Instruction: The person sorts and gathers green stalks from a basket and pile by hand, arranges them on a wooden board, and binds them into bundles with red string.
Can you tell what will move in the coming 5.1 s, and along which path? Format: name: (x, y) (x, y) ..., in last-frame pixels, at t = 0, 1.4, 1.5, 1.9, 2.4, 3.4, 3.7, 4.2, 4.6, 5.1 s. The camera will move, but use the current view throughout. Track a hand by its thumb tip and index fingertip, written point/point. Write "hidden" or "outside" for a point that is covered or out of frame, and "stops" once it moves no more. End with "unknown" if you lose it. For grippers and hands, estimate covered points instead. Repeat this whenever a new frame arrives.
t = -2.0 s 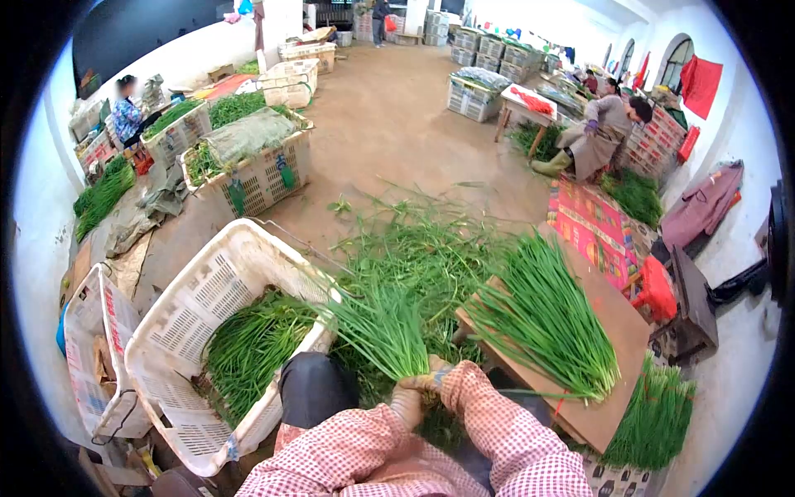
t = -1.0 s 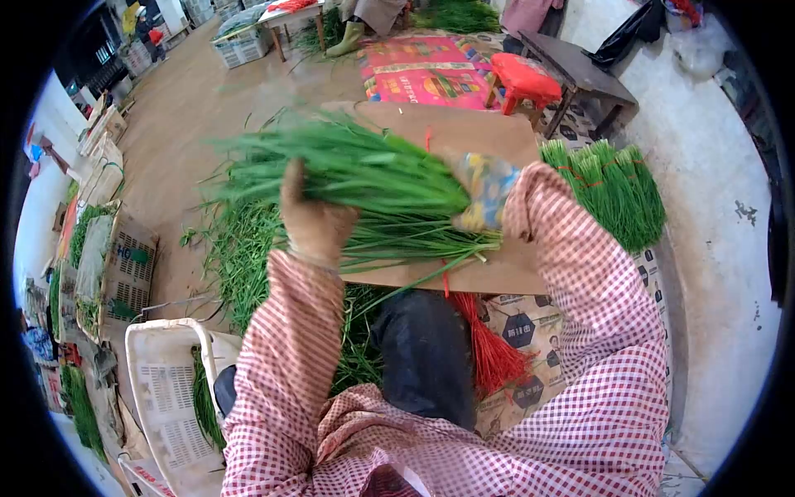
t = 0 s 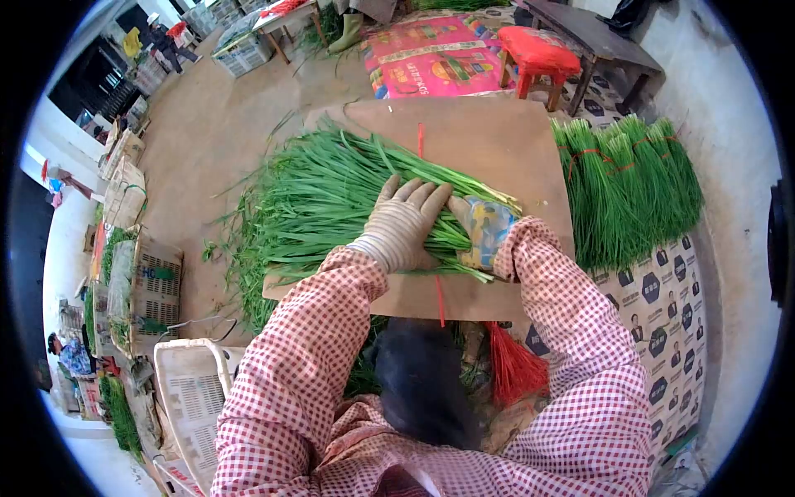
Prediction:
bunch of green stalks: (366, 209) (374, 198) (373, 200) (362, 205) (336, 206) (316, 201) (316, 206) (315, 214) stops
red tying string: (440, 298) (440, 298) (440, 298) (440, 298) (440, 298) (440, 298) (440, 298) (440, 298) (410, 174) (479, 173)
left hand: (429, 263)/(443, 185) (434, 264)/(433, 182) (432, 263)/(433, 183) (434, 260)/(433, 182) (436, 262)/(427, 179) (418, 250)/(422, 187) (410, 262)/(420, 182) (410, 263)/(417, 190) stops
right hand: (461, 251)/(451, 198) (532, 179)/(508, 164) (527, 163)/(506, 157) (466, 192)/(464, 182) (431, 217)/(427, 176) (444, 257)/(438, 183) (443, 261)/(436, 187) (442, 254)/(425, 187) (390, 159)/(410, 140) (475, 150)/(479, 140)

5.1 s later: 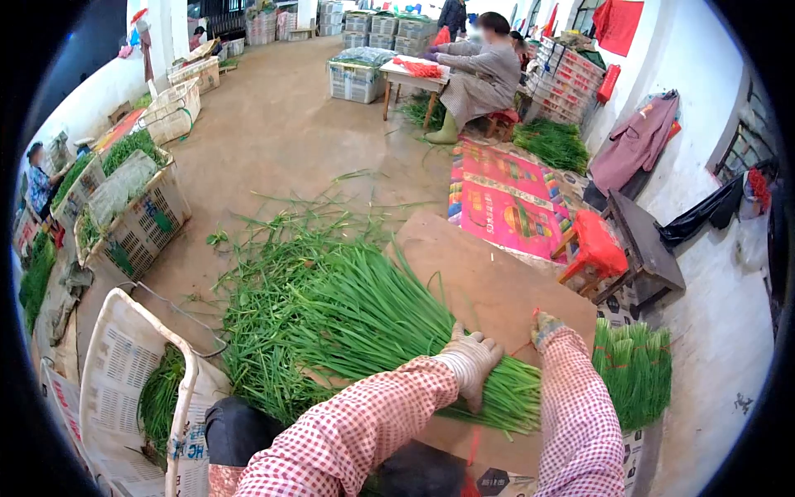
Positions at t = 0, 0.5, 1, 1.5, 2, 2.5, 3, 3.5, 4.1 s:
bunch of green stalks: (397, 323) (396, 323) (403, 327) (416, 335) (419, 334) (412, 337) (409, 335) (407, 334) (401, 333)
red tying string: (524, 342) (491, 362) (485, 380) (478, 372) (477, 369) (451, 431) (504, 387) (506, 390) (512, 387)
right hand: (533, 323)/(537, 315) (491, 381)/(491, 371) (476, 424)/(478, 418) (469, 452)/(471, 436) (462, 434)/(466, 420) (436, 460)/(439, 453) (511, 376)/(520, 365) (508, 383)/(524, 362) (514, 388)/(527, 360)

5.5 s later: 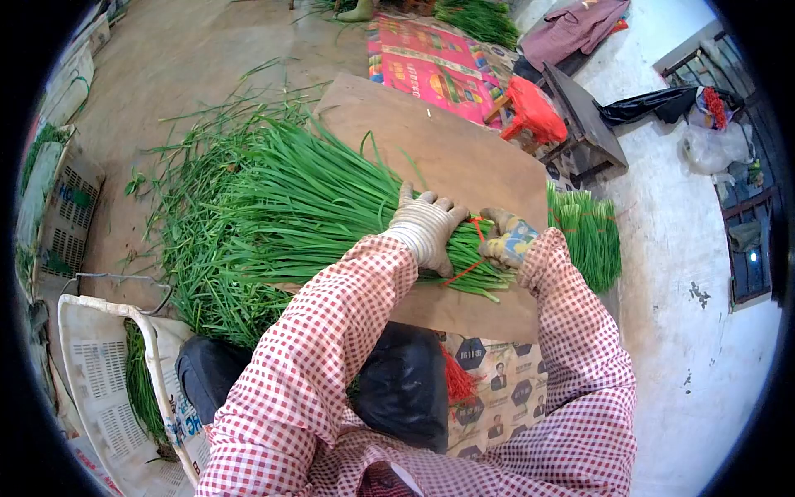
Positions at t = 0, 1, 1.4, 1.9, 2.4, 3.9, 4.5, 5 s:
bunch of green stalks: hidden (352, 210) (358, 207) (383, 211) (390, 213) (459, 244) (510, 115) (366, 226)
red tying string: (479, 246) (468, 243) (461, 260) (494, 238) (481, 268) (488, 346) (477, 288) (468, 249)
right hand: (479, 250)/(481, 212) (467, 218)/(468, 219) (450, 310)/(448, 308) (490, 237)/(488, 240) (448, 314)/(445, 304) (476, 367)/(466, 293) (524, 259)/(492, 194) (459, 279)/(463, 218)

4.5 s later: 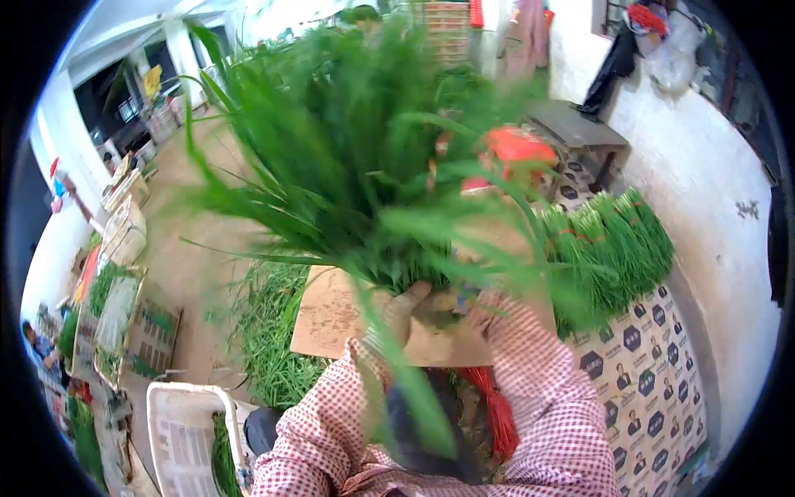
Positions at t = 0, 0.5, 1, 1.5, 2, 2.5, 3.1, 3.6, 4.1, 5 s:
bunch of green stalks: (379, 193) (356, 304) (344, 306) (353, 302) (354, 291) (365, 293) (363, 288) (364, 297) (365, 303) (373, 310)
red tying string: (450, 320) (446, 295) (448, 295) (449, 295) (446, 299) (445, 299) (446, 305) (447, 310) (448, 328) (443, 322)
left hand: (427, 281)/(428, 260) (407, 400)/(408, 385) (362, 343)/(347, 327) (385, 346)/(384, 345) (368, 312)/(360, 311) (373, 304)/(366, 291) (379, 319)/(372, 311) (352, 324)/(356, 324) (349, 311)/(343, 304) (315, 407)/(311, 401)
right hand: (429, 278)/(411, 246) (443, 319)/(438, 272) stops

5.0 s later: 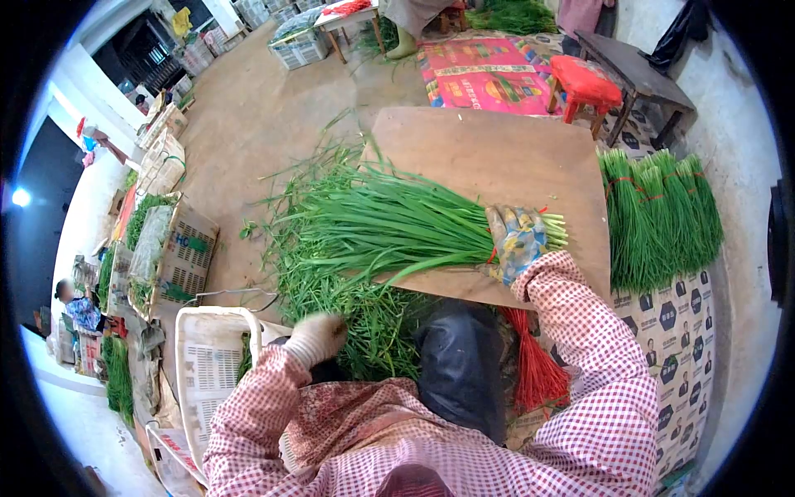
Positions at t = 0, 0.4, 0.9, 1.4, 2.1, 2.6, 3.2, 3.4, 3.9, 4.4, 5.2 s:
bunch of green stalks: (416, 230) (438, 224) (434, 227) (420, 242) (441, 239) (444, 238) (440, 238) (441, 234) (440, 236) (435, 242) (422, 250)
red tying string: (493, 253) (495, 232) (493, 235) (498, 246) (533, 248) (528, 241) (528, 237) (526, 231) (528, 230) (536, 253) (531, 260)
left hand: (341, 334)/(338, 327) (443, 360)/(455, 337) (469, 271)/(470, 200) (484, 285)/(466, 213) (505, 280)/(513, 214) (504, 278)/(510, 212) (502, 277)/(515, 206) (499, 276)/(511, 206) (500, 279)/(512, 205) (502, 282)/(505, 216) (506, 285)/(517, 221)
right hand: (487, 269)/(493, 208) (558, 234)/(566, 193) (516, 281)/(531, 208) (524, 270)/(519, 208) (570, 246)/(573, 232) (550, 261)/(555, 246) (552, 248)/(552, 243) (556, 249)/(556, 242) (545, 272)/(545, 257) (566, 274)/(563, 260) (624, 281)/(624, 271)

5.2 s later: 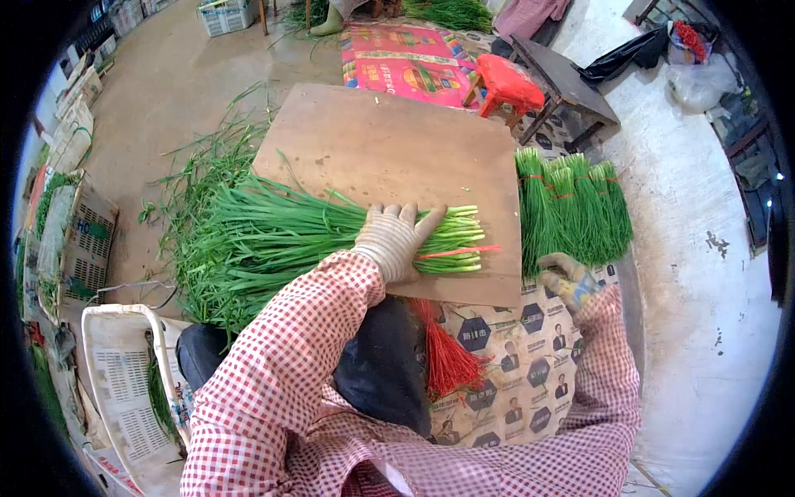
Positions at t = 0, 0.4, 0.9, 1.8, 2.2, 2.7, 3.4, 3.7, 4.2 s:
bunch of green stalks: (333, 239) (318, 245) (309, 237) (354, 231) (670, 358) (551, 407) (600, 211) (586, 215) hidden
red tying string: (450, 252) (429, 267) (407, 258) (418, 274) (642, 384) (565, 385) (599, 186) (580, 192) hidden
left hand: (419, 275)/(432, 211) (428, 287)/(440, 218) (388, 281)/(399, 196) (407, 256)/(424, 195) (616, 362)/(626, 299) (518, 320)/(526, 280) (506, 307)/(521, 280) (506, 303)/(523, 281) (499, 295)/(521, 281)
right hand: (542, 274)/(540, 264) (450, 270)/(460, 246) (413, 296)/(410, 287) (428, 330)/(426, 304) (569, 382)/(627, 313) (533, 406)/(558, 380) (582, 228)/(608, 214) (483, 367)/(489, 361) (463, 412)/(463, 411)

